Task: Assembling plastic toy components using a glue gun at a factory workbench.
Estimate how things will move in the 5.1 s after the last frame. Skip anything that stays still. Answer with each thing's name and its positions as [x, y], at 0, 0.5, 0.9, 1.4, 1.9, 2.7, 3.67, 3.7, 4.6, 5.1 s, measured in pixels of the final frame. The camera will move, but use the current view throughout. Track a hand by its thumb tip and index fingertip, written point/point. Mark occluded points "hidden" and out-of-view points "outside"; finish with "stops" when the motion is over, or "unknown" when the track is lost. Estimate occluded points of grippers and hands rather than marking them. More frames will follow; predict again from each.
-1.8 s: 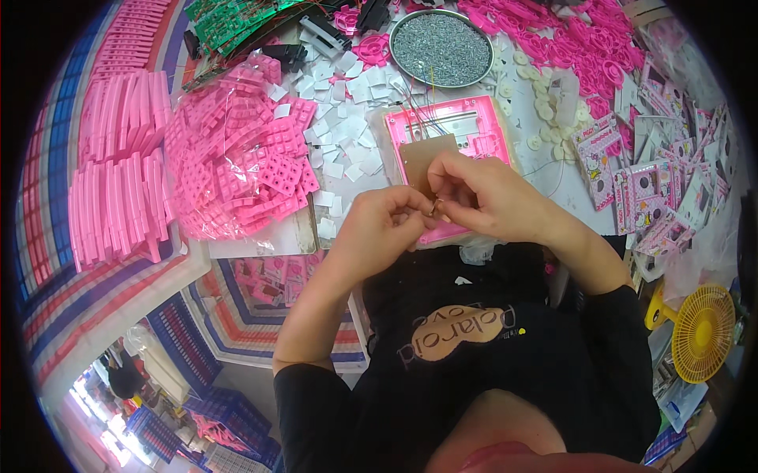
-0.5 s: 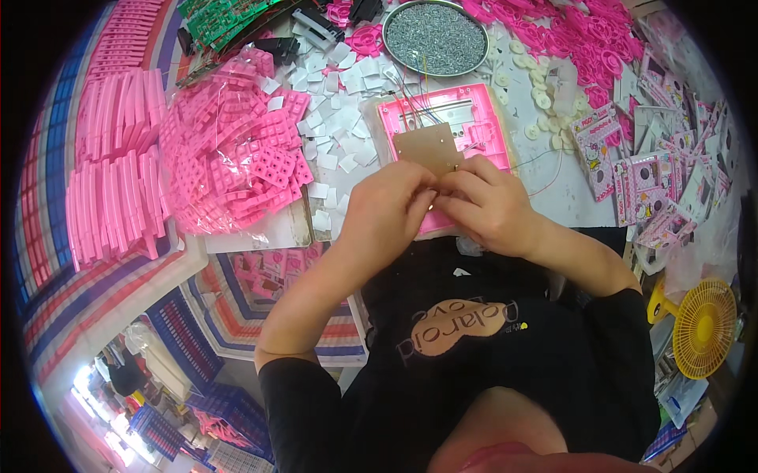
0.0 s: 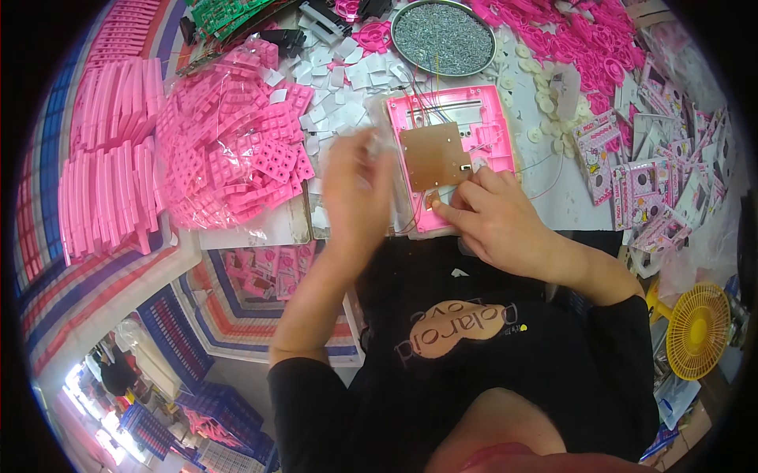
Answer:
pink toy panel with brown circuit board: [452, 156] [452, 156] [452, 156] [461, 148] [459, 148] [455, 150] [458, 160] [457, 161] [466, 165] [466, 165]
left hand: [398, 169]/[384, 157] [381, 187]/[376, 194] [449, 212]/[444, 207] [470, 237]/[478, 222] [465, 228]/[473, 218] [461, 227]/[469, 219] [458, 238]/[497, 213] [458, 238]/[496, 214] [434, 104]/[432, 94] [434, 107]/[432, 99]
right hand: [464, 231]/[444, 209] [448, 229]/[435, 204] [480, 208]/[473, 178] [508, 218]/[506, 206] [503, 222]/[503, 206] [500, 221]/[497, 208] [434, 114]/[451, 108] [433, 114]/[451, 108] [462, 104]/[451, 86] [467, 158]/[467, 149]

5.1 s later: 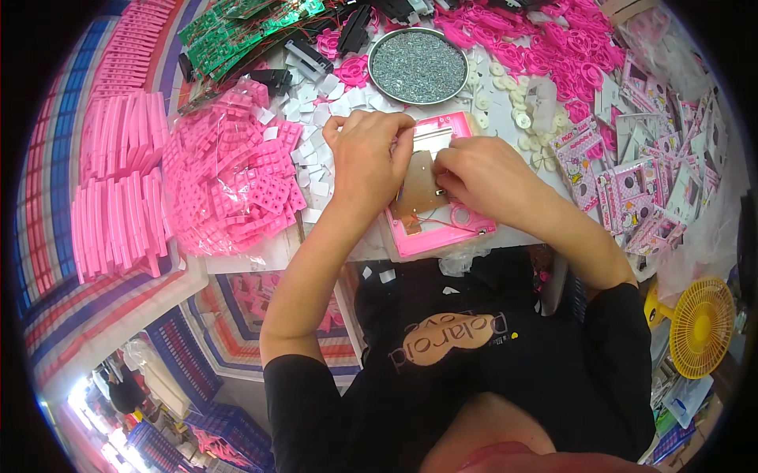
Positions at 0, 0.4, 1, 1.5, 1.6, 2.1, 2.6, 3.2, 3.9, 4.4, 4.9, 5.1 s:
black and grey plastic roller mechanism: hidden hidden hidden hidden hidden hidden hidden hidden outside [448, 199] [429, 160] [423, 176]
left hand: [412, 135]/[410, 128] [431, 152]/[429, 149] [430, 140]/[421, 138] [432, 142]/[423, 139] [431, 142]/[423, 139] [422, 127]/[417, 116] [402, 144]/[395, 134] [409, 156]/[406, 149] [397, 163]/[393, 160] [385, 178]/[387, 169] [385, 163]/[384, 156] [394, 167]/[395, 158]
right hand: [447, 181]/[447, 172] [455, 178]/[461, 173] [444, 159]/[451, 148] [461, 181]/[453, 168] [461, 181]/[453, 169] [447, 178]/[446, 162] [412, 145]/[415, 124] [432, 162]/[415, 138] outside [437, 173]/[408, 164] [452, 181]/[436, 135] [448, 188]/[425, 146]

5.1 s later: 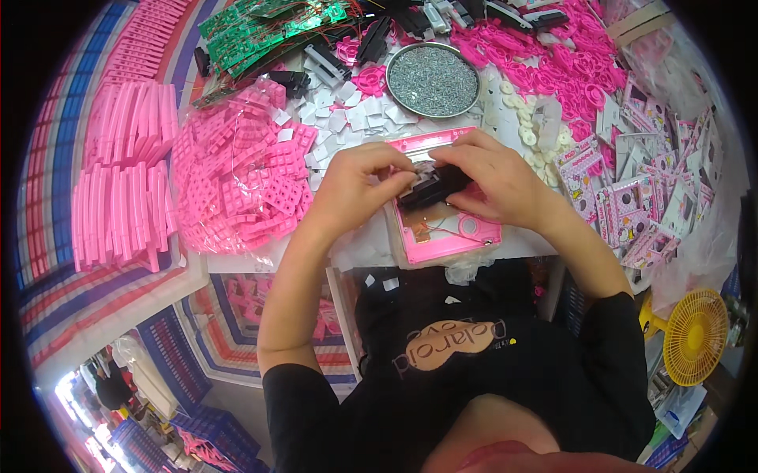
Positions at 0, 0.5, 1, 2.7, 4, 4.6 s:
black and grey plastic roller mechanism: [434, 187] [428, 189] [432, 195] [464, 162] [429, 184] [423, 164]
grey hanging electric screwdriver: [525, 36] [525, 36] [525, 36] [641, 160] [574, 134] [570, 13]
left hand: [406, 177]/[407, 168] [417, 197]/[424, 180] [430, 180]/[420, 179] [448, 198]/[449, 187] [440, 205]/[426, 174] [428, 191]/[411, 162]
right hand: [457, 199]/[438, 158] [456, 202]/[439, 181] [467, 212]/[454, 184] [567, 200]/[539, 96] [448, 164]/[454, 127] [456, 183]/[429, 113]

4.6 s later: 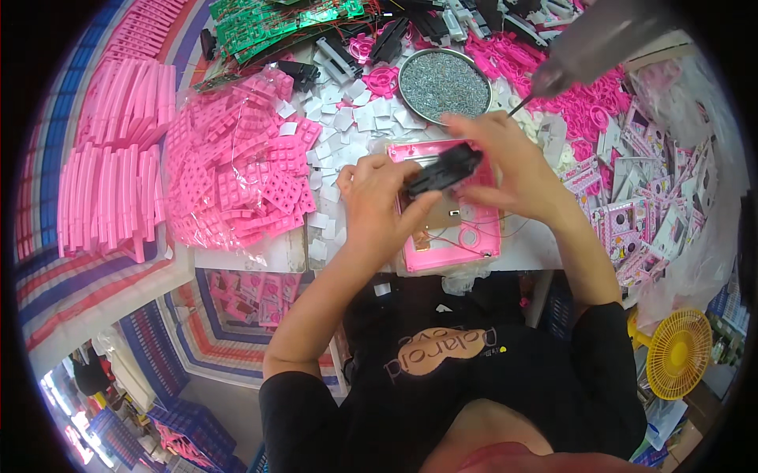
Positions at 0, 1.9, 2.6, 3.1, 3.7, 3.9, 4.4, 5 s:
pink toy panel with brown circuit board: [448, 210] [448, 210] [448, 210] [448, 210] [447, 204] [363, 282] hidden hidden
black and grey plastic roller mechanism: [442, 171] [454, 152] [454, 152] [459, 151] [448, 154] [332, 253] hidden hidden
grey hanging electric screwdriver: [598, 41] [555, 42] [653, 141] [600, 93] [573, 2] stops
left hand: [433, 198]/[420, 166] [460, 81]/[456, 73] [468, 174]/[466, 170] [456, 166]/[446, 146] [436, 170]/[434, 143] [321, 272]/[315, 228] [450, 262]/[457, 219] [77, 118]/[44, 160]
right hand: [464, 192]/[446, 119] [499, 50]/[487, 21] [563, 151]/[556, 82] [504, 99]/[505, 67] [482, 64]/[457, 40] [549, 84]/[552, 81] [475, 196]/[477, 187] [492, 198]/[488, 176]

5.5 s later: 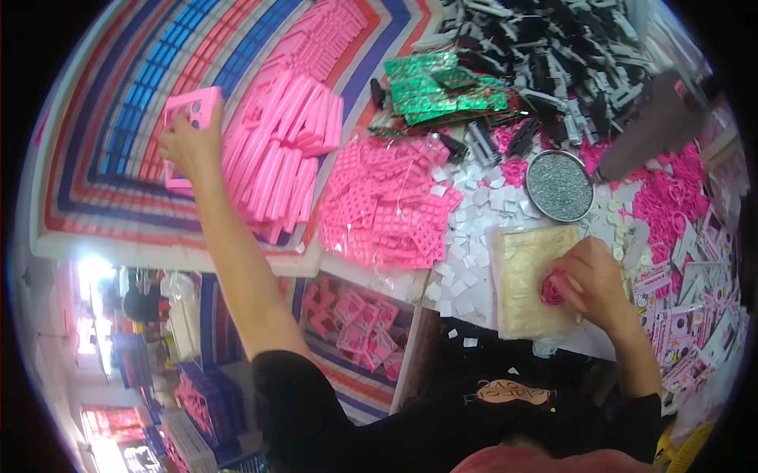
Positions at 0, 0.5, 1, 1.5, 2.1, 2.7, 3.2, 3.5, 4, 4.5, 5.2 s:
pink toy panel with keypad holes: [193, 136] [556, 291] [530, 254] [552, 289] [532, 248] [549, 259] [541, 258] [528, 258] [516, 242] [516, 235] [547, 292]
Hello Kitty printed face card: hidden hidden hidden [551, 292] [520, 267] [518, 280] [511, 280] [516, 285] [512, 258] [507, 251] hidden
left hand: [219, 106]/[183, 116] [518, 288]/[501, 223] [509, 273]/[499, 220] [506, 265]/[529, 278] [491, 268]/[448, 216] [516, 299]/[478, 233] [509, 301]/[464, 237] [515, 305]/[472, 244] [462, 237]/[474, 226] [457, 212]/[479, 219] [508, 268]/[525, 253]
right hand: [557, 279]/[558, 266] [562, 335]/[553, 276] [655, 287]/[672, 239] [569, 330]/[554, 316] [573, 267]/[574, 227] [571, 285]/[565, 245] [540, 299]/[554, 241] [538, 293]/[541, 245] [548, 316]/[547, 267] [541, 313]/[541, 278] [592, 269]/[582, 243]

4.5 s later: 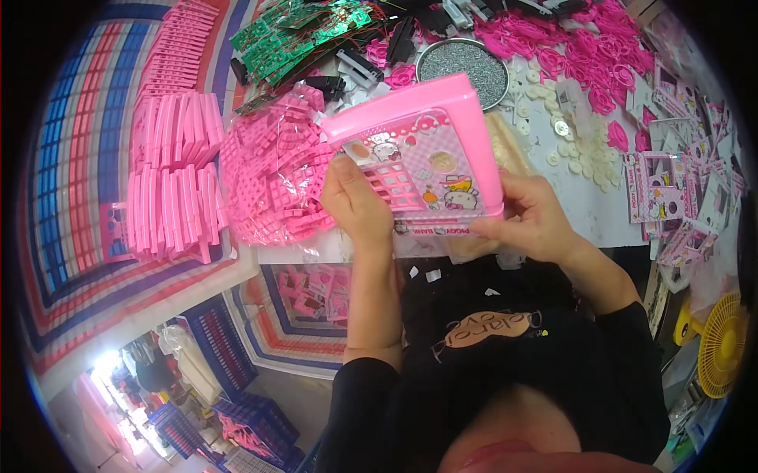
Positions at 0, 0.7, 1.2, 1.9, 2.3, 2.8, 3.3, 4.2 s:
grey hanging electric screwdriver: outside outside outside outside outside hidden hidden [599, 54]
pink toy panel with keypad holes: [415, 154] [482, 200] [474, 187] [483, 184] [475, 178] [474, 181] [474, 182] [482, 192]
left hand: [330, 160]/[364, 155] [427, 190]/[437, 168] [458, 216]/[470, 188] [486, 246]/[495, 209] [501, 204]/[507, 213] [479, 227]/[482, 208] [480, 228]/[483, 208] [492, 110]/[478, 108]
right hand: [480, 228]/[465, 188] [527, 157]/[503, 133] [516, 163]/[486, 120] [558, 159]/[552, 147] [515, 215]/[514, 198] [507, 188]/[508, 177] [505, 188]/[502, 172] [577, 25]/outside

